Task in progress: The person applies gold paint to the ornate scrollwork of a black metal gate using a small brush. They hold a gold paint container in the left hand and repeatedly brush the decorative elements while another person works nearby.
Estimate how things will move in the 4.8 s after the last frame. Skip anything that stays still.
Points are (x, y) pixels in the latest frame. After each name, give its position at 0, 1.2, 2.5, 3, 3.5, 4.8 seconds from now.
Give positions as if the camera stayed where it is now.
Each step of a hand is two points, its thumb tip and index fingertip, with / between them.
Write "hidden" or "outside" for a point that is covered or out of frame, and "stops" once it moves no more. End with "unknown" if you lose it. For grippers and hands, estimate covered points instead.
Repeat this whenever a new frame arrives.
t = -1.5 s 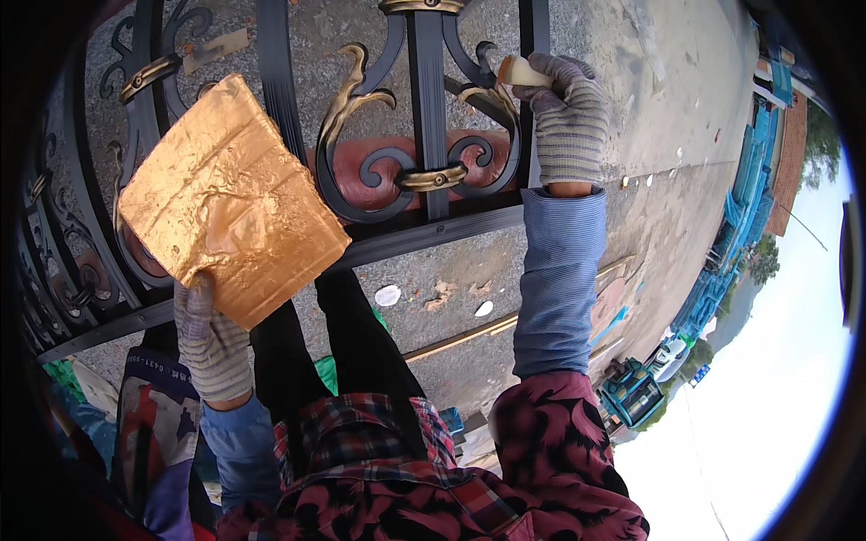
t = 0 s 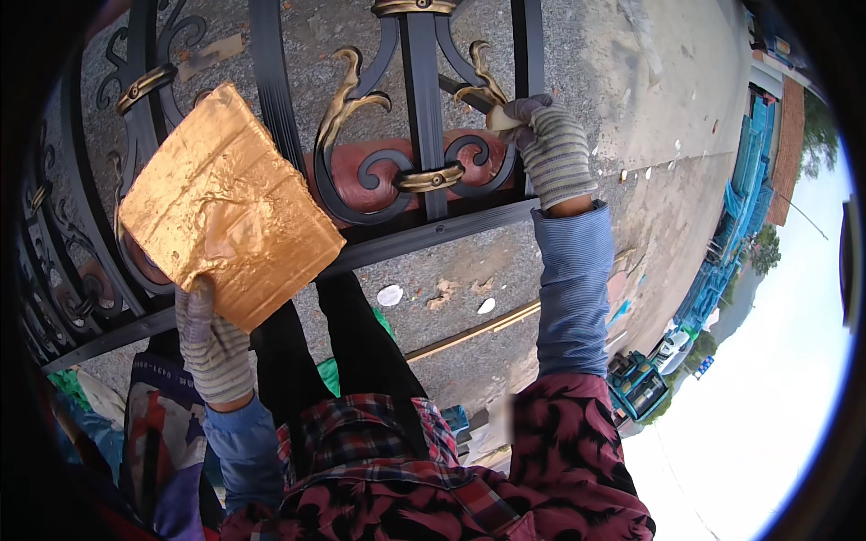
gold-painted cardboard palette: (230, 208) (219, 220) (226, 211) (223, 211) (223, 213) (218, 222)
small cream paint brush: (503, 118) (506, 92) (522, 52) (491, 38) (516, 121) (477, 158)
left hand: (197, 289)/(197, 251) (192, 300)/(191, 258) (191, 294)/(193, 254) (192, 290)/(193, 250) (191, 292)/(191, 256) (186, 303)/(186, 266)
right hand: (511, 127)/(509, 104) (516, 113)/(519, 90) (528, 67)/(526, 37) (520, 57)/(503, 37) (511, 122)/(516, 101) (485, 174)/(488, 150)

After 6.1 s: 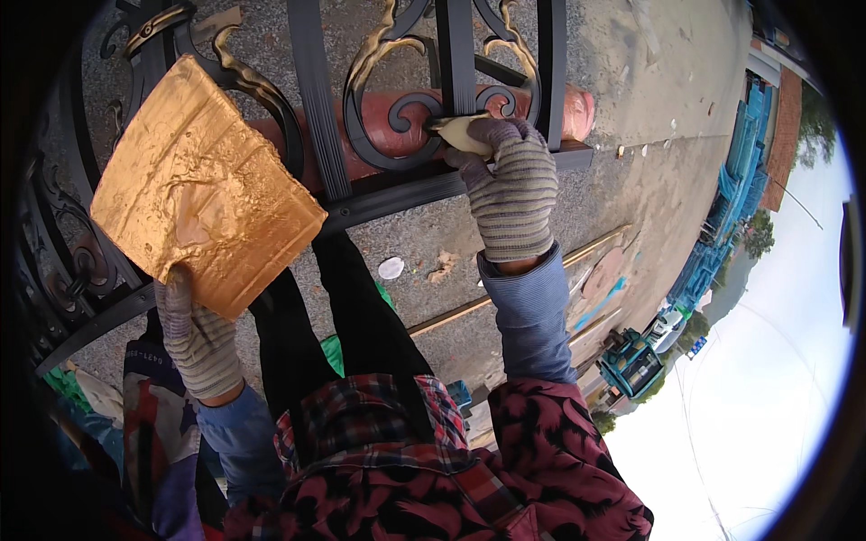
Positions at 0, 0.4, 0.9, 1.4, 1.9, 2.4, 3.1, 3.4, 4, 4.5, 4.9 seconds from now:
gold-painted cardboard palette: (206, 191) (207, 190) (206, 192) (206, 190) (203, 189) (198, 182) (204, 190) (209, 187) (196, 221) (139, 246) (121, 252)
small cream paint brush: (463, 133) (498, 142) (462, 133) (465, 126) (528, 117) outside outside outside outside (247, 17) (306, 6)
left hand: (171, 283)/(173, 238) (174, 282)/(175, 239) (173, 284)/(178, 240) (174, 283)/(175, 240) (172, 280)/(173, 237) (168, 276)/(168, 235) (175, 284)/(172, 238) (180, 279)/(176, 234) (180, 310)/(179, 265) (133, 331)/(139, 283) (112, 332)/(117, 284)
right hand: (463, 156)/(477, 126) (487, 157)/(504, 132) (460, 151)/(479, 126) (462, 142)/(482, 124) (514, 132)/(540, 110) outside outside outside outside (253, 43)/outside (293, 28)/outside

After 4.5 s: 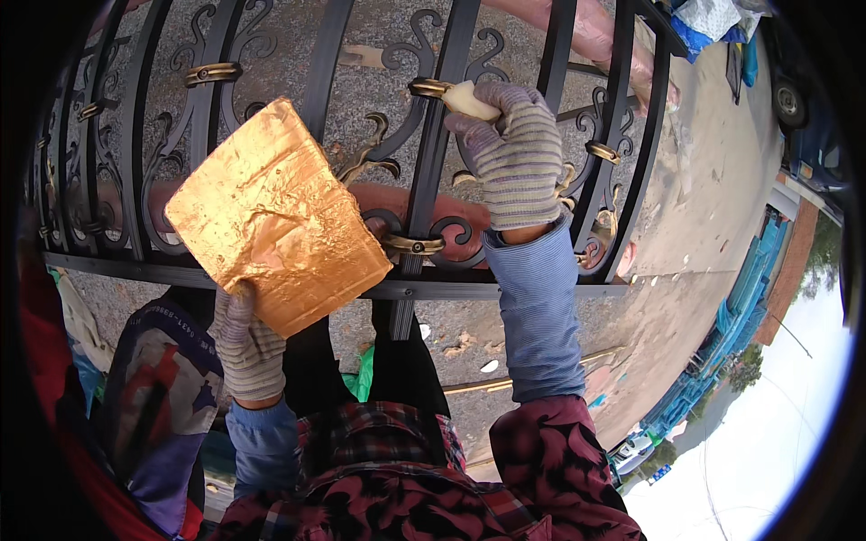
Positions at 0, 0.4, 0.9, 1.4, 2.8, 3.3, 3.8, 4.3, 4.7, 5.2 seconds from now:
gold-painted cardboard palette: (279, 219) (249, 211) (235, 207) (239, 203) (205, 220) (190, 226) (181, 246) (187, 242) (197, 242) (213, 243)
small cream paint brush: (467, 100) (498, 113) (511, 116) (505, 113) (351, 59) (334, 60) (287, 55) (293, 30) (363, 28) (379, 59)
left hand: (244, 291)/(250, 249) (206, 278)/(218, 236) (192, 270)/(205, 232) (190, 266)/(206, 229) (181, 281)/(196, 255) (167, 284)/(181, 257) (165, 308)/(176, 275) (173, 306)/(182, 274) (181, 303)/(191, 270) (200, 304)/(209, 270)
right hand: (463, 123)/(487, 95) (481, 123)/(497, 101) (500, 127)/(515, 110) (503, 124)/(513, 107) (345, 72)/(354, 50) (334, 74)/(338, 51) (300, 59)/(295, 38) (301, 44)/(299, 14) (360, 49)/(361, 21) (372, 79)/(395, 45)

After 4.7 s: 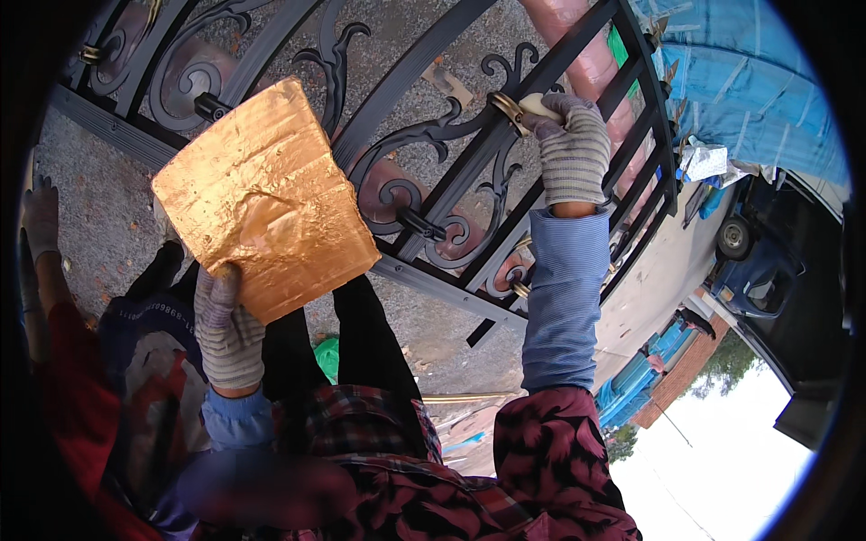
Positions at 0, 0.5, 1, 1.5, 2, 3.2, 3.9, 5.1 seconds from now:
gold-painted cardboard palette: (267, 203) (295, 217) (297, 237) (287, 223) (287, 218) (290, 233) (273, 244) (274, 234)
small cream paint brush: (536, 107) (547, 152) (552, 181) (483, 44) (489, 74) (447, 129) (406, 95) (435, 85)
left hand: (225, 274)/(233, 230) (259, 286)/(262, 241) (269, 297)/(267, 252) (261, 284)/(261, 247) (260, 280)/(260, 243) (264, 294)/(259, 257) (253, 312)/(250, 277) (254, 298)/(249, 272)
right hand: (522, 121)/(537, 100) (537, 165)/(560, 148) (546, 195)/(572, 176) (468, 57)/(495, 45) (484, 87)/(504, 70) (440, 156)/(452, 124) (416, 109)/(404, 83) (449, 92)/(432, 73)

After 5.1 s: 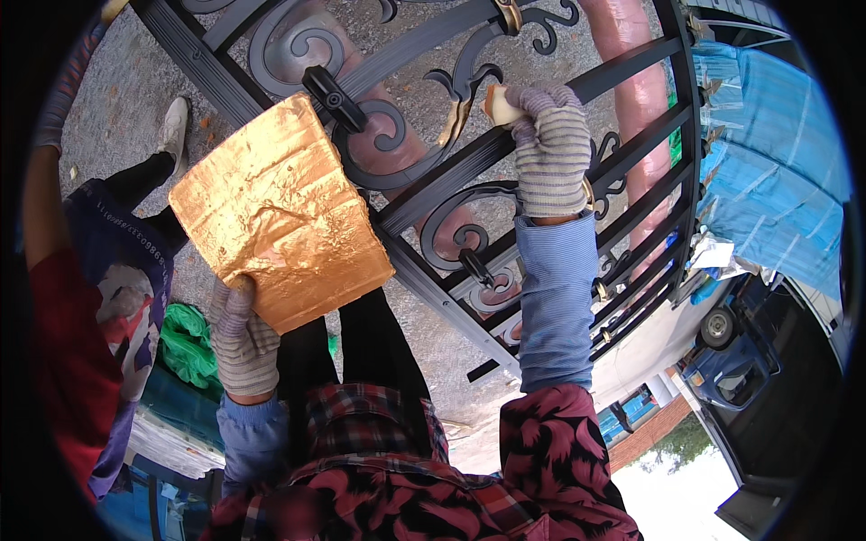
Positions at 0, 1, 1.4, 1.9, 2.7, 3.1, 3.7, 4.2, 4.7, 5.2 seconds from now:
gold-painted cardboard palette: (281, 216) (287, 228) (309, 242) (322, 251) (330, 245) (365, 262) (367, 285) (356, 279) (322, 271) (319, 273)
small cream paint brush: (502, 105) (512, 73) (432, 83) (443, 84) (503, 265) (378, 285) (521, 376) (539, 340) (469, 270) (479, 268)
left hand: (240, 283)/(241, 250) (244, 289)/(247, 261) (267, 301)/(274, 260) (281, 305)/(288, 269) (287, 303)/(293, 260) (321, 320)/(325, 271) (322, 334)/(323, 281) (312, 329)/(310, 275) (277, 306)/(274, 271) (271, 307)/(272, 277)
right hand: (513, 118)/(504, 92) (502, 93)/(512, 64) (447, 102)/(448, 71) (454, 99)/(455, 71) (484, 289)/(519, 261) (373, 310)/(397, 281) (509, 378)/(523, 378) (521, 347)/(546, 342) (450, 279)/(475, 272) (462, 272)/(485, 265)

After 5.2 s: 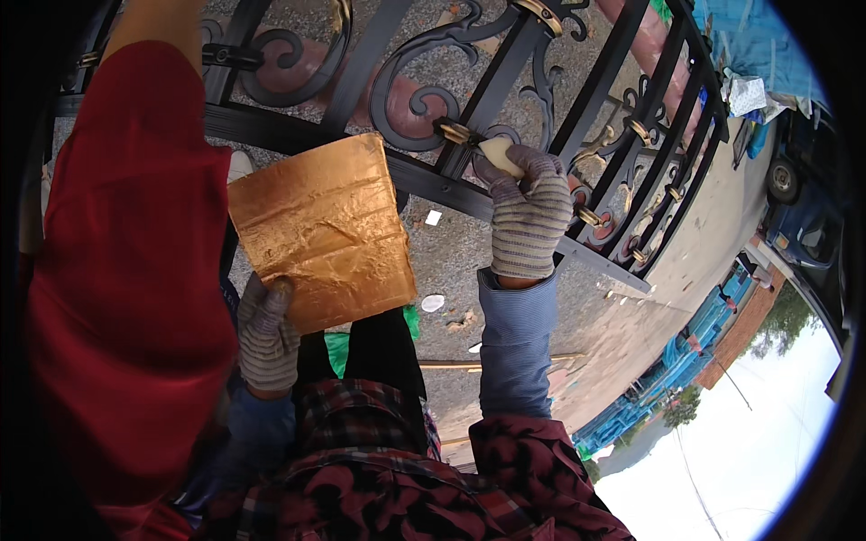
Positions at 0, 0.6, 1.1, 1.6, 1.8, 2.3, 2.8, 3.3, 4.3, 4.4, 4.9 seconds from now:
gold-painted cardboard palette: (322, 233) (323, 227) (320, 225) (314, 229) (317, 229) (322, 232) (314, 235) (311, 234) (330, 239) (336, 241) (358, 248)
small cream paint brush: (498, 154) (498, 154) (484, 151) (499, 161) (502, 161) (490, 146) (478, 135) (477, 139) (506, 152) (495, 152) (505, 206)
left hand: (277, 287)/(279, 258) (279, 281)/(279, 253) (277, 278)/(276, 245) (273, 279)/(275, 254) (273, 280)/(275, 252) (277, 281)/(281, 247) (275, 289)/(278, 253) (273, 285)/(277, 247) (295, 291)/(296, 257) (300, 293)/(299, 258) (320, 297)/(325, 263)
right hand: (480, 167)/(503, 148) (480, 171)/(506, 151) (481, 168)/(502, 151) (484, 173)/(506, 158) (490, 172)/(511, 157) (485, 165)/(505, 146) (468, 146)/(490, 126) (464, 154)/(485, 134) (490, 164)/(512, 150) (489, 166)/(508, 150) (492, 227)/(517, 204)

